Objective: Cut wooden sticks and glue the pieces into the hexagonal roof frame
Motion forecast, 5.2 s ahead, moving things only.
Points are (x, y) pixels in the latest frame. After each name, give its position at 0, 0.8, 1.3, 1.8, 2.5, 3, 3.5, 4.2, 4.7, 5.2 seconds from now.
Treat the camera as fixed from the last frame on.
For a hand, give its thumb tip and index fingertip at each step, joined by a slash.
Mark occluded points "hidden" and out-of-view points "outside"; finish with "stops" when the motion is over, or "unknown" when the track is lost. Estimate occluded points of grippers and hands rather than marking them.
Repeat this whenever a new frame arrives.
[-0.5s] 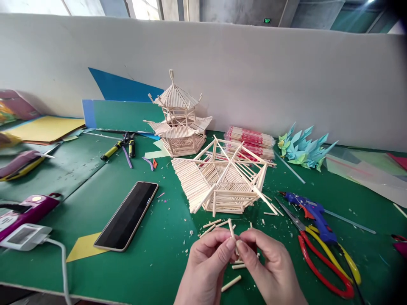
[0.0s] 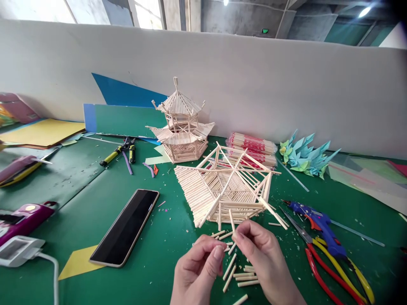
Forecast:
short wooden stick: (232, 223) (224, 216) (222, 215) stops
left hand: (225, 247)/(228, 249) (215, 229)/(214, 224) (217, 231)/(218, 225) (219, 230)/(219, 221) (218, 230)/(219, 220) (219, 230)/(219, 221) (220, 229)/(222, 227) (224, 231)/(224, 234) stops
right hand: (234, 233)/(237, 249) (225, 223)/(231, 238) (224, 221)/(227, 235) (224, 221)/(228, 235) (222, 220)/(225, 233) (224, 218)/(227, 233) (228, 230)/(229, 233) (221, 217)/(221, 231) stops

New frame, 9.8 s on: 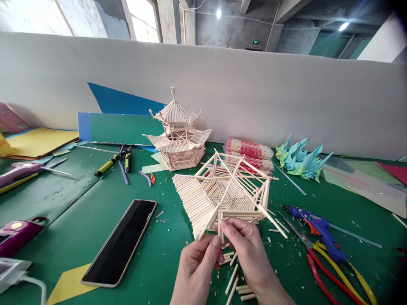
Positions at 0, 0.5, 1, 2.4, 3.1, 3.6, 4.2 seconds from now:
left hand: (223, 238)/(226, 263) (225, 238)/(225, 263) (218, 239)/(226, 250) (221, 233)/(223, 248) (222, 231)/(223, 241) (222, 231)/(222, 242) (218, 231)/(221, 245)
right hand: (221, 219)/(222, 242) (221, 219)/(222, 240) (234, 232)/(228, 242) (230, 233)/(222, 201) stops

